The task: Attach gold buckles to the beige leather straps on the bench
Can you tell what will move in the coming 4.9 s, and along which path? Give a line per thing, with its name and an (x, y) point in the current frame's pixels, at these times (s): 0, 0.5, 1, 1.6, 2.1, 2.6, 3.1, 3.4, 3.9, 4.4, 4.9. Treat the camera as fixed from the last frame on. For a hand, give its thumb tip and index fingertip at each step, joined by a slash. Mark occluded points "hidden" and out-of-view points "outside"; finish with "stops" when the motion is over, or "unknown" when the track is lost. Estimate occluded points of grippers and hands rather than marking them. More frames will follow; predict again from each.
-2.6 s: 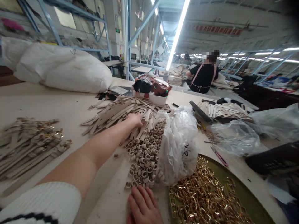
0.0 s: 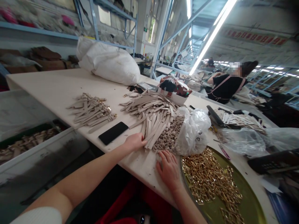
beige leather strap: (143, 132) (137, 152) (138, 187) (138, 190) (151, 173) (153, 177) (159, 176) (156, 171) (159, 171) (154, 170) (154, 171)
gold buckle: hidden hidden hidden hidden hidden hidden hidden hidden (177, 177) (160, 178) (158, 180)
small beige leather loop: hidden hidden (167, 156) (165, 159) (158, 166) (158, 173) (157, 176) (155, 173) (155, 173) (151, 173) (151, 174)
left hand: (145, 140)/(143, 140) (149, 160)/(147, 160) (154, 173)/(156, 172) (153, 175)/(156, 175) (152, 176)/(152, 183) (152, 179)/(150, 189) (159, 176)/(160, 169) (156, 174)/(156, 181) (162, 177)/(160, 180) (157, 179)/(154, 180) (157, 181)/(154, 183)
right hand: (160, 162)/(159, 152) (162, 162)/(155, 161) (166, 157)/(165, 157) (166, 161)/(165, 159) (159, 168)/(160, 167) (159, 174)/(160, 172) (157, 178)/(158, 176) (187, 176)/(187, 178) (176, 179)/(177, 181) (158, 181)/(158, 180) (157, 181)/(157, 186)

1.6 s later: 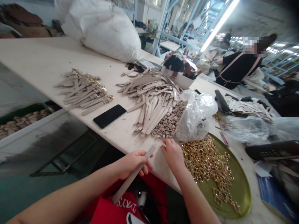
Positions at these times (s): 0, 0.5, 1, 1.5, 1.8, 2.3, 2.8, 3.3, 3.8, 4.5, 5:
beige leather strap: (134, 174) (148, 158) (150, 162) (157, 161) (154, 156) (157, 157) (151, 156) (152, 156) (150, 159) (150, 165) (150, 165)
gold buckle: hidden hidden hidden hidden hidden (176, 164) (158, 164) (156, 166) (153, 170) (159, 161) (156, 162)
small beige leather loop: (163, 144) (156, 151) (156, 159) (154, 161) (152, 158) (153, 159) (148, 159) (148, 160) (146, 162) hidden hidden
left hand: (150, 161)/(153, 160) (149, 161)/(149, 168) (149, 164)/(146, 173) (156, 162)/(157, 154) (153, 159)/(153, 165) (160, 164)/(157, 165) (154, 165)/(151, 165) (154, 166)/(151, 167) (152, 169)/(149, 171) (148, 167)/(144, 175) (147, 166)/(146, 173)
right hand: (164, 146)/(163, 144) (157, 153)/(158, 152) (157, 160)/(158, 158) (155, 164)/(156, 162) (185, 161)/(184, 162) (174, 166)/(175, 167) (155, 167)/(155, 166) (154, 167)/(154, 171) (153, 172)/(152, 174) (161, 163)/(162, 160) (156, 162)/(157, 160)

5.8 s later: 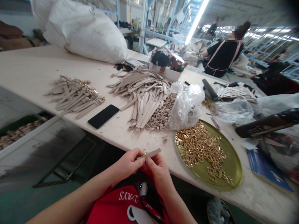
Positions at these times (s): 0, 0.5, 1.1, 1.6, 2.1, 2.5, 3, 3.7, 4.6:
beige leather strap: (149, 155) (147, 155) (149, 156) (144, 162) (150, 148) (150, 147) (150, 150) (146, 152) (147, 158)
gold buckle: (145, 154) (142, 156) (144, 156) (144, 160) hidden hidden hidden (144, 150) (159, 155)
small beige leather loop: hidden hidden hidden hidden (164, 138) (163, 145) (156, 152) (148, 154) (149, 157)
left hand: (146, 160)/(145, 161) (147, 160)/(142, 163) (147, 159)/(140, 163) (146, 163)/(138, 165) (152, 148)/(148, 153) (152, 147)/(148, 152) (151, 150)/(147, 157) (146, 156)/(148, 152) (149, 161)/(149, 159)
right hand: (147, 158)/(146, 155) (148, 157)/(145, 155) (146, 161)/(146, 158) (147, 163)/(148, 165) (165, 142)/(162, 139) (164, 147)/(163, 147) (155, 152)/(156, 154) (153, 152)/(151, 152) (152, 154)/(153, 154)

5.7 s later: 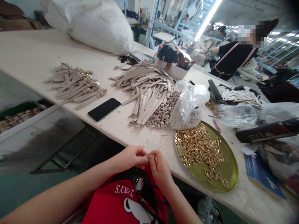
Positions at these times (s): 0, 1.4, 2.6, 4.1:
beige leather strap: (147, 157) (139, 143) (146, 142) (146, 142)
beige leather strap: hidden (135, 129) (145, 134) (152, 144)
gold buckle: (155, 159) (157, 141) hidden hidden
small beige leather loop: hidden hidden (152, 133) (149, 146)
left hand: (152, 160)/(149, 160) (141, 119)/(138, 118) (147, 135)/(144, 138) (153, 146)/(151, 152)
right hand: (151, 156)/(150, 156) (154, 137)/(154, 136) (154, 132)/(153, 130) (186, 141)/(185, 143)

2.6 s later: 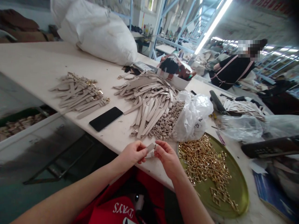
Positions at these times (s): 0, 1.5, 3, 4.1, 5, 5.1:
beige leather strap: (149, 149) (156, 160) (156, 172) (156, 160) (157, 156) (156, 160)
gold buckle: hidden (188, 155) (150, 173) (152, 160) hidden hidden
small beige leather loop: (155, 147) (153, 163) hidden hidden hidden hidden
left hand: (150, 150)/(147, 152) (157, 164)/(154, 169) (153, 180)/(152, 180) (161, 164)/(155, 160) (160, 156)/(156, 162) (159, 162)/(155, 167)
right hand: (158, 146)/(156, 144) (191, 155)/(190, 157) (156, 177)/(154, 173) (163, 160)/(158, 165) (165, 155)/(165, 156) (165, 157)/(164, 157)

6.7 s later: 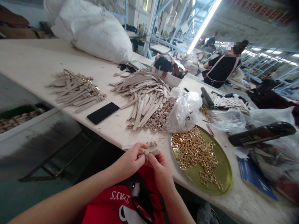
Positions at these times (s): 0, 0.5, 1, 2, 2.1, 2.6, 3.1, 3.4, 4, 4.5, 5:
beige leather strap: (149, 153) (144, 155) (146, 153) (145, 168) (144, 167) (147, 149) (139, 138) stops
beige leather strap: hidden hidden hidden hidden hidden hidden (137, 113) (141, 110) (121, 152) (132, 163) (136, 160)
gold buckle: (146, 156) (149, 157) (157, 154) (158, 168) (158, 168) (157, 154) (154, 137) stops
small beige leather loop: hidden hidden hidden (146, 169) (145, 167) (147, 150) (148, 142) (148, 138) stops
small beige leather loop: hidden hidden (148, 156) (148, 169) (148, 167) (149, 151) (151, 142) (152, 138) stops
small beige leather loop: hidden hidden hidden hidden hidden hidden hidden hidden (157, 129) (157, 138) (153, 142)
left hand: (145, 156)/(148, 150) (146, 156)/(143, 156) (149, 156)/(147, 155) (150, 167)/(149, 168) (149, 168)/(146, 173) (151, 153)/(149, 161) (138, 122)/(135, 121) (134, 116)/(132, 116) (133, 135)/(131, 136) (143, 147)/(149, 144) (151, 146)/(148, 153)
right hand: (152, 154)/(151, 153) (149, 155)/(146, 159) (151, 152)/(152, 150) (151, 166)/(149, 168) (152, 164)/(149, 166) (151, 149)/(148, 149) (151, 134)/(151, 133) (159, 135)/(159, 131) (158, 128)/(158, 131) (160, 135)/(158, 135) (155, 142)/(154, 139)

